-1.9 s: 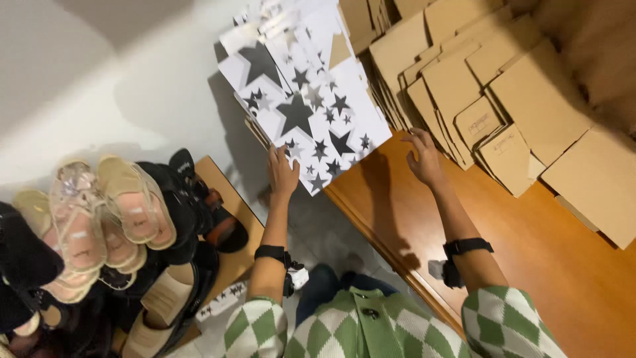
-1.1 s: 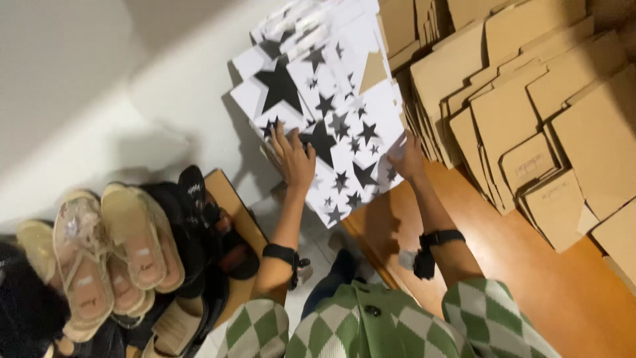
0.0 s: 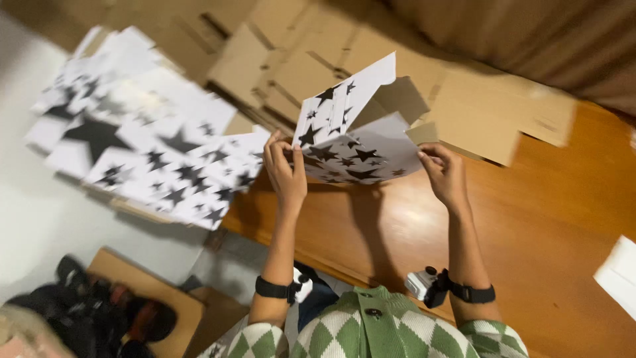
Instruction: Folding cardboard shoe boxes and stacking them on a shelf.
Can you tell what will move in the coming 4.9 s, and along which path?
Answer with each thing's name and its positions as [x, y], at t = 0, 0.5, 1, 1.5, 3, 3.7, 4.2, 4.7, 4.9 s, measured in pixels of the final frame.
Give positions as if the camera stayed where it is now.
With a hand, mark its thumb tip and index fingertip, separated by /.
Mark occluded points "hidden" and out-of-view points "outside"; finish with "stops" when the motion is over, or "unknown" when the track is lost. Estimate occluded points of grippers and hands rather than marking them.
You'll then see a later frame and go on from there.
white star-patterned cardboard shoe box: [358, 134] [494, 222] [483, 222] [453, 213] [407, 205] [459, 234] [442, 230] [434, 247] [428, 249]
left hand: [296, 146]/[290, 148] [453, 218]/[439, 174] [418, 204]/[412, 176] [390, 187]/[383, 169] [373, 220]/[370, 185] [392, 238]/[385, 184] [375, 242]/[366, 220] [391, 261]/[374, 239] [390, 259]/[369, 234]
right hand: [419, 155]/[417, 152] [493, 249]/[492, 245] [497, 264]/[495, 258] [499, 230]/[549, 209] [467, 215]/[453, 213] [536, 213]/[503, 211] [491, 210]/[476, 215] [465, 210]/[460, 216] [456, 211]/[454, 216]

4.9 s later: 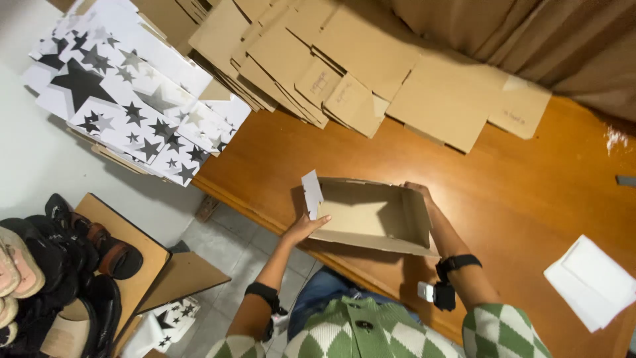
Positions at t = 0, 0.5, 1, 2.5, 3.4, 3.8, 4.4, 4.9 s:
white star-patterned cardboard shoe box: [370, 214] [363, 222] [359, 215] [368, 205] [371, 203] stops
left hand: [329, 217]/[317, 199] [306, 220]/[294, 182] [307, 141]/[311, 133] [327, 173]/[334, 150] [335, 153]/[334, 145] [328, 191]/[320, 164] [322, 198]/[322, 175] [317, 197]/[321, 201]
right hand: [405, 184]/[403, 188] [417, 187]/[412, 193] [420, 185]/[414, 191] [400, 199]/[396, 164] [409, 189]/[398, 176] [408, 179]/[397, 173] [387, 256]/[383, 236] [397, 218]/[398, 210]

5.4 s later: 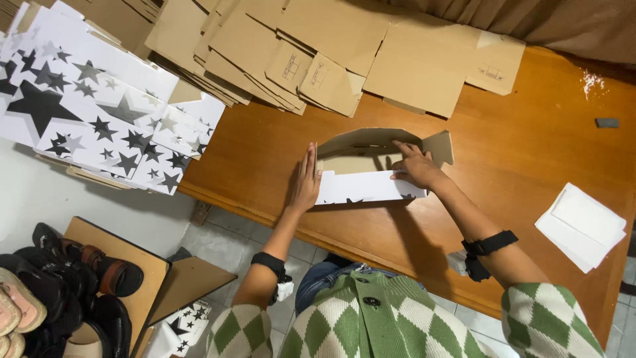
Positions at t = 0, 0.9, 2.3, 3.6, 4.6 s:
left hand: [320, 169]/[312, 146] [336, 176]/[343, 160] [350, 178]/[344, 170] [323, 159]/[307, 135] [347, 172]/[334, 158]
right hand: [393, 180]/[395, 173] [394, 180]/[393, 173] [413, 156]/[422, 127] [400, 144]/[405, 115] [384, 183]/[387, 159]

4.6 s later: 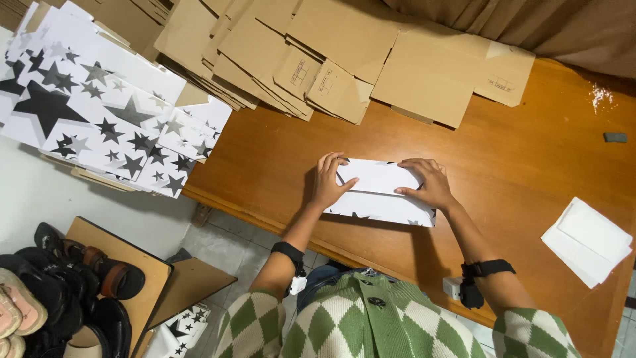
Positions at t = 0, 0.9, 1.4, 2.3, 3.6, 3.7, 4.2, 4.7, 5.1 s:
white star-patterned cardboard shoe box: [380, 191] [377, 185] [379, 191] [373, 196] [359, 169] [358, 170] [358, 173] [365, 178] [370, 172]
left hand: [358, 180]/[346, 164] [351, 169]/[340, 152] [316, 163]/[316, 165] [312, 175]/[317, 180] [316, 188]/[312, 169] [314, 185]/[313, 168] [322, 187]/[312, 171] [304, 174]/[279, 149] [349, 178]/[344, 144]
right hand: [395, 192]/[400, 168] [391, 183]/[401, 156] [443, 170]/[427, 173] [434, 180]/[416, 188] [399, 195]/[401, 177] [398, 191]/[400, 177] [386, 197]/[419, 168] [395, 192]/[420, 156] [384, 181]/[390, 161]

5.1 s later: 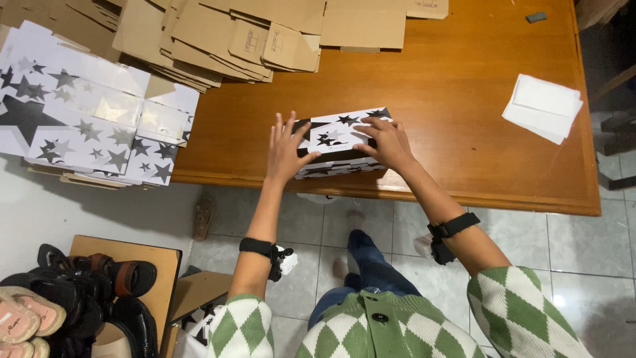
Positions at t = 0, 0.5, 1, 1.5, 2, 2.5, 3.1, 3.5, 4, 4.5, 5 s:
white star-patterned cardboard shoe box: [340, 143] [341, 131] [343, 132] [344, 130] [343, 127] [342, 127] [342, 126] [343, 123] [341, 124] [339, 125] [334, 129]
left hand: [322, 155]/[308, 125] [325, 165]/[315, 133] [328, 161]/[316, 135] [329, 161]/[317, 135] [325, 157]/[318, 134] [336, 162]/[336, 131] [335, 160]/[336, 130] [340, 157]/[337, 127] [342, 160]/[335, 129] [340, 157]/[333, 130] [332, 158]/[329, 135]
right hand: [355, 147]/[355, 127] [359, 155]/[358, 135] [362, 156]/[360, 134] [362, 153]/[358, 135] [362, 150]/[351, 139] [359, 153]/[350, 141] [354, 164]/[345, 151] [351, 156]/[346, 150] [347, 159]/[343, 151] [348, 157]/[349, 152] [350, 150]/[349, 137]

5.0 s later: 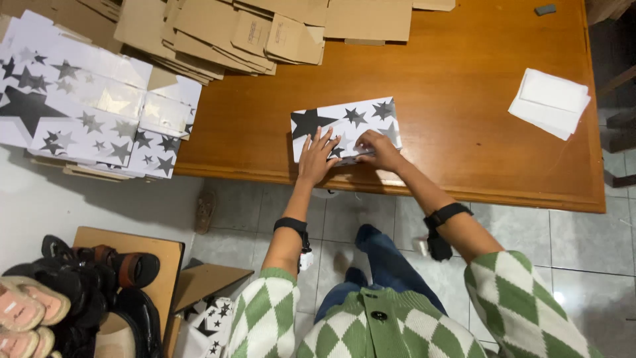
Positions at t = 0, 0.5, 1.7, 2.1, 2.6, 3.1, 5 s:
white star-patterned cardboard shoe box: [345, 131] [338, 136] outside hidden hidden hidden hidden
left hand: [341, 160]/[340, 138] [319, 178]/[306, 162] outside unknown
right hand: [359, 155]/[359, 141] [404, 115]/[406, 80] outside outside unknown

